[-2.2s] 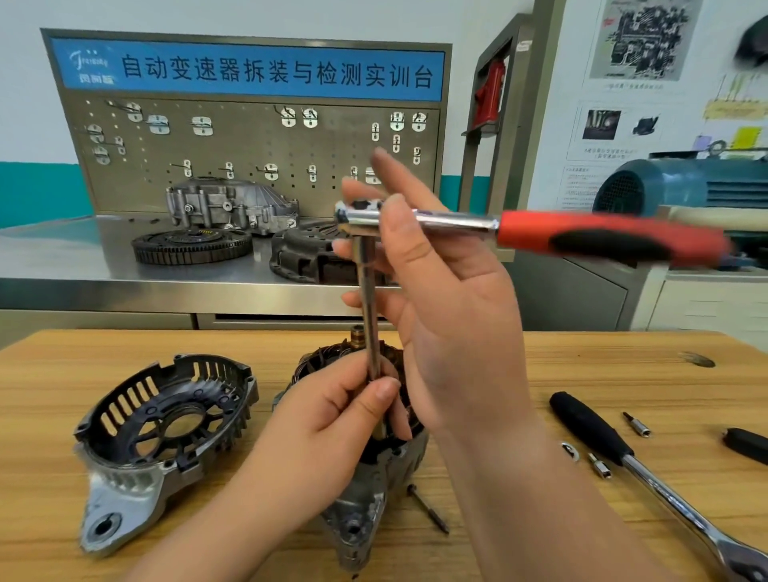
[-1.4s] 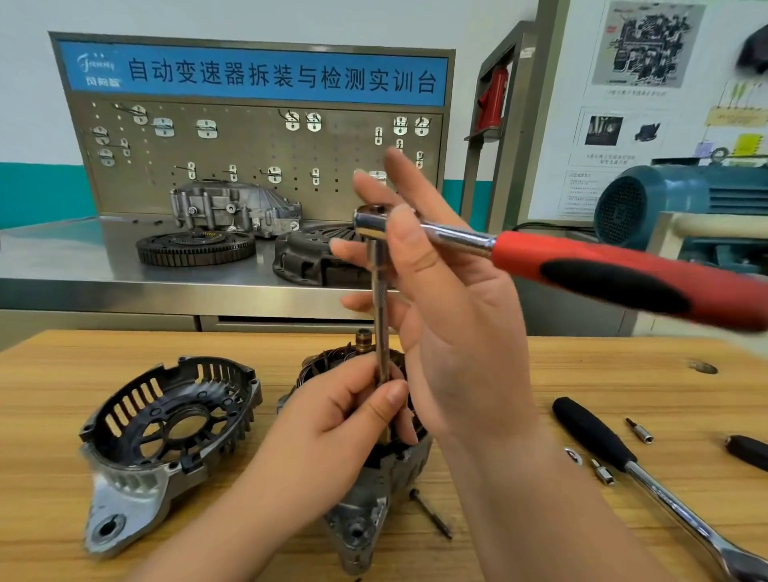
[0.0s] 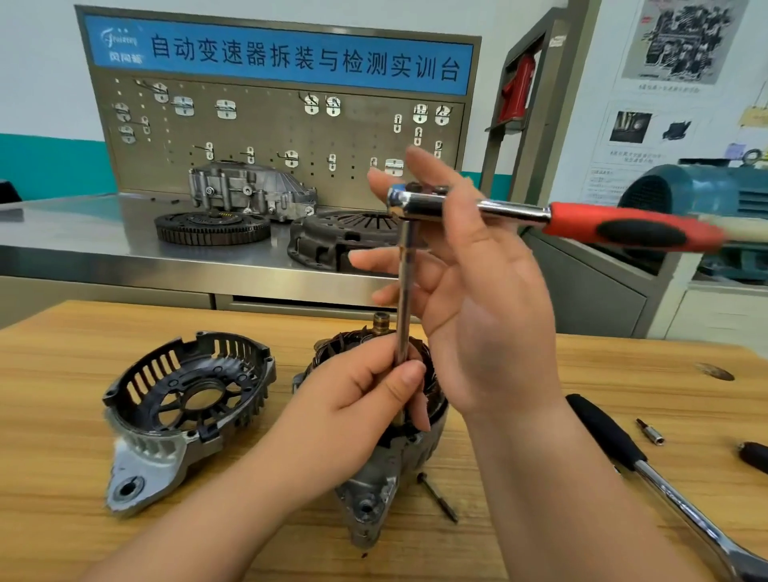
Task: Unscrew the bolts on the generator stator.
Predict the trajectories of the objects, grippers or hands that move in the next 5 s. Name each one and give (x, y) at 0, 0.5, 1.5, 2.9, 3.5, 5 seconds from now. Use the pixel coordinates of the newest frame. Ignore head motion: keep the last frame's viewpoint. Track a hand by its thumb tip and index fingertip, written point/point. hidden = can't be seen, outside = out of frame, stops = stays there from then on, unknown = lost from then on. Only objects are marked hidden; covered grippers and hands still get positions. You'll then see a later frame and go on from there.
red-handled ratchet wrench with extension and socket: (522, 214) (492, 175) (309, 61) (430, 117) (572, 216) (575, 259)
generator body with stator and rotor: (384, 434) (388, 418) (373, 428) (373, 428) (386, 441) (377, 404)
left hand: (422, 362)/(428, 389) (391, 331)/(419, 355) (309, 265)/(329, 314) (364, 313)/(388, 352) (399, 325)/(438, 335) (328, 384)/(335, 331)
right hand: (445, 186)/(397, 159) (449, 161)/(358, 187) (369, 411)/(401, 425) (483, 388)/(481, 402) (585, 174)/(505, 177) (578, 227)/(517, 236)

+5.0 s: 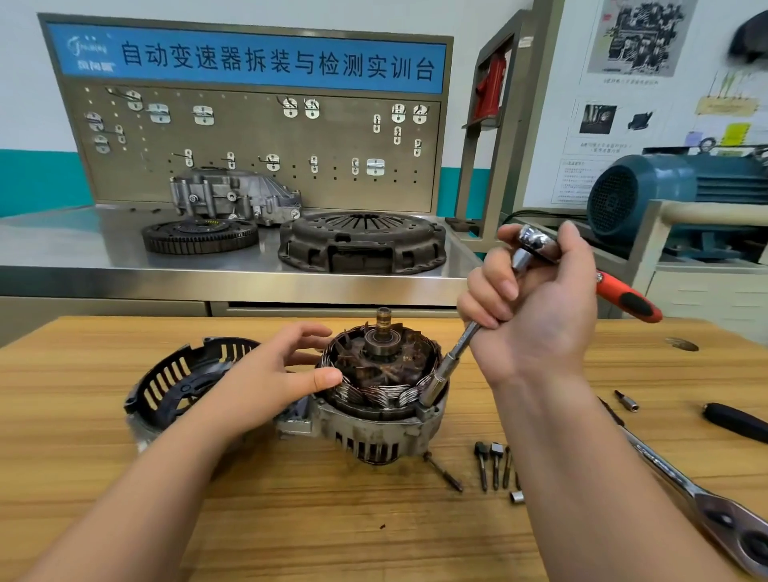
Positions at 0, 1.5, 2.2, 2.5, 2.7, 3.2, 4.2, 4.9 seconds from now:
red-handled ratchet wrench with extension and socket: (552, 252) (515, 229) (513, 224) (493, 217) (413, 221) (405, 219) (449, 223) (476, 220)
generator body with stator and rotor: (382, 394) (393, 398) (395, 397) (395, 396) (395, 398) (397, 399) (399, 403) (391, 405)
left hand: (340, 376)/(340, 328) (347, 338)/(339, 313) (341, 336)/(344, 316) (340, 334)/(343, 312) (336, 328)/(348, 312) (382, 356)/(404, 340) (408, 360)/(435, 380) (403, 358)/(422, 383)
right hand: (553, 223)/(502, 235) (432, 196)/(389, 215) (427, 211)/(414, 230) (406, 208)/(403, 231) (365, 209)/(367, 227) (377, 179)/(348, 212) (460, 208)/(373, 204) (444, 213)/(388, 191)

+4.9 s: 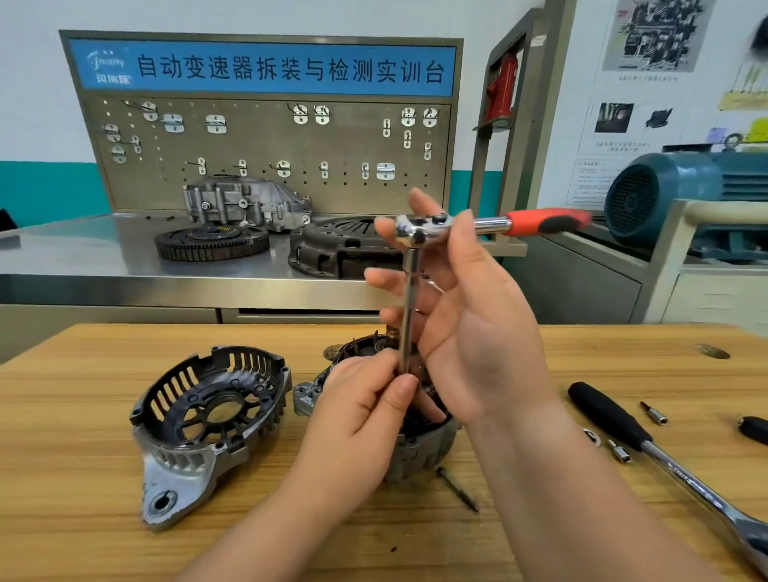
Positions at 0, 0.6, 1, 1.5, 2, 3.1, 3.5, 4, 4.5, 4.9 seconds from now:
red-handled ratchet wrench with extension and socket: (492, 224) (482, 219) (504, 232) (497, 246) (482, 249) (503, 229) (499, 226) (501, 228) (490, 247) (508, 231)
left hand: (414, 372)/(435, 399) (418, 376)/(415, 388) (416, 370)/(423, 390) (426, 373)/(431, 382) (424, 364)/(439, 378) (415, 371)/(428, 398) (415, 365)/(438, 404) (417, 371)/(426, 400) (418, 367)/(437, 387) (423, 366)/(428, 402)
right hand: (457, 218)/(396, 195) (458, 211)/(384, 206) (463, 214)/(396, 195) (429, 222)/(412, 172) (411, 233)/(402, 176) (433, 221)/(407, 178) (469, 212)/(394, 202) (445, 210)/(393, 184) (415, 232)/(407, 179) (436, 215)/(416, 178)

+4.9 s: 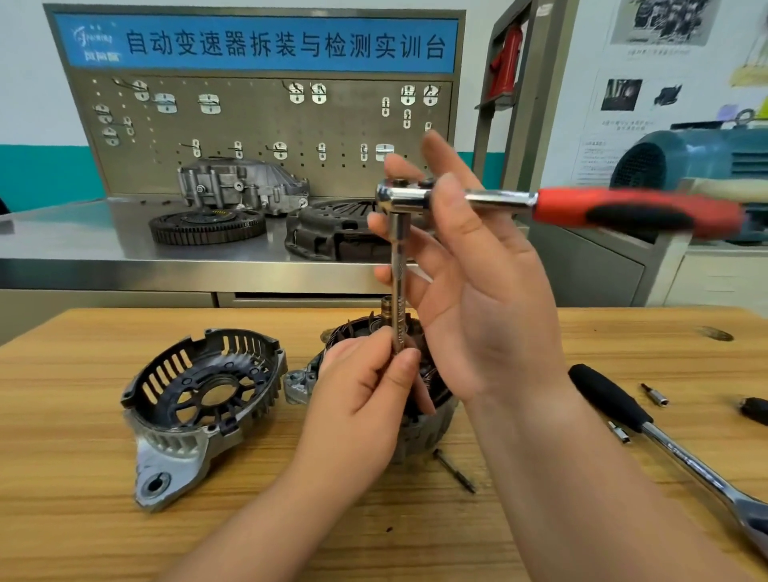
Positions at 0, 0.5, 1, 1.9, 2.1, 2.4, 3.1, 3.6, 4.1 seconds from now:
red-handled ratchet wrench with extension and socket: (506, 199) (498, 191) (501, 198) (509, 202) (468, 194) (509, 210) (513, 203) (500, 217) (503, 198)
left hand: (417, 345)/(423, 383) (413, 346)/(435, 382) (412, 343)/(435, 376) (411, 344)/(422, 380) (414, 350)/(421, 385) (415, 346)/(419, 376) (411, 338)/(435, 358) (422, 345)/(432, 362) (412, 346)/(428, 375)
right hand: (428, 180)/(406, 141) (452, 171)/(378, 168) (470, 175)/(385, 167) (455, 172)/(404, 139) (466, 174)/(383, 174) (432, 188)/(409, 124) (442, 181)/(407, 139) (413, 196)/(403, 122) (433, 182)/(390, 135)

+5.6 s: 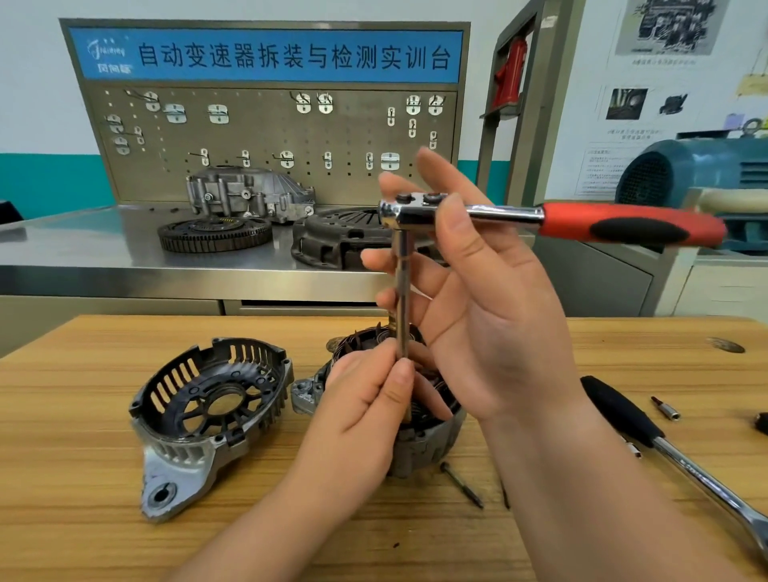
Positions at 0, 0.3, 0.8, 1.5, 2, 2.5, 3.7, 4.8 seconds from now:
red-handled ratchet wrench with extension and socket: (514, 216) (512, 235) (522, 217) (519, 219) (510, 208) (519, 215) (486, 204) (514, 209)
left hand: (416, 352)/(442, 371) (431, 360)/(444, 367) (426, 365)/(436, 385) (429, 361)/(442, 372) (427, 359)/(441, 376) (424, 356)/(433, 381) (418, 360)/(431, 404) (418, 356)/(440, 373)
right hand: (443, 207)/(405, 160) (419, 214)/(412, 152) (443, 200)/(420, 155) (434, 202)/(413, 150) (432, 205)/(404, 171) (476, 198)/(420, 184) (485, 194)/(406, 173) (464, 192)/(401, 173)

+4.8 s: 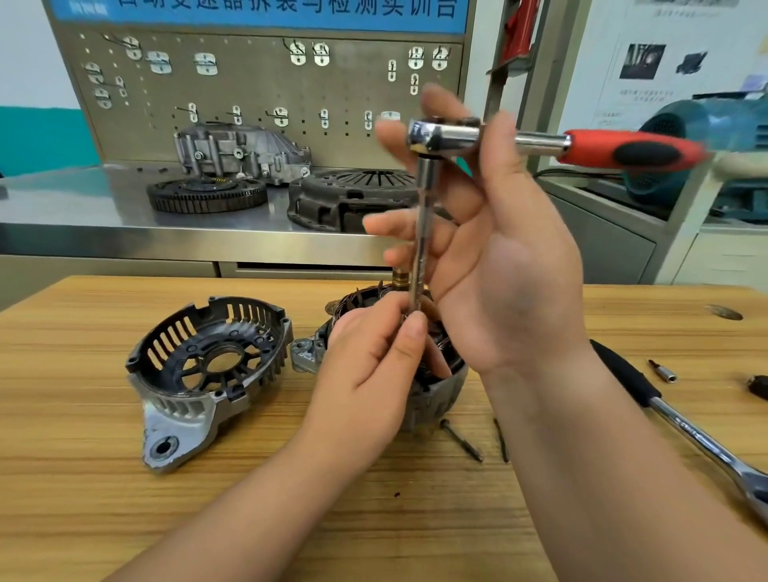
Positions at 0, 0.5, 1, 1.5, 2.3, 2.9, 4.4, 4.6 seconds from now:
red-handled ratchet wrench with extension and socket: (538, 144) (550, 155) (537, 158) (542, 139) (520, 146) (537, 150) (552, 150) (507, 138)
left hand: (425, 308)/(447, 327) (436, 312)/(446, 330) (435, 314)/(445, 342) (422, 319)/(434, 359) (430, 312)/(436, 315) (435, 316)/(454, 324) (434, 311)/(433, 352) (424, 307)/(436, 355)
right hand: (485, 123)/(414, 101) (466, 125)/(441, 59) (449, 132)/(435, 60) (470, 122)/(425, 80) (426, 141)/(424, 77) (444, 124)/(425, 55) (476, 122)/(457, 63) (504, 126)/(410, 105)

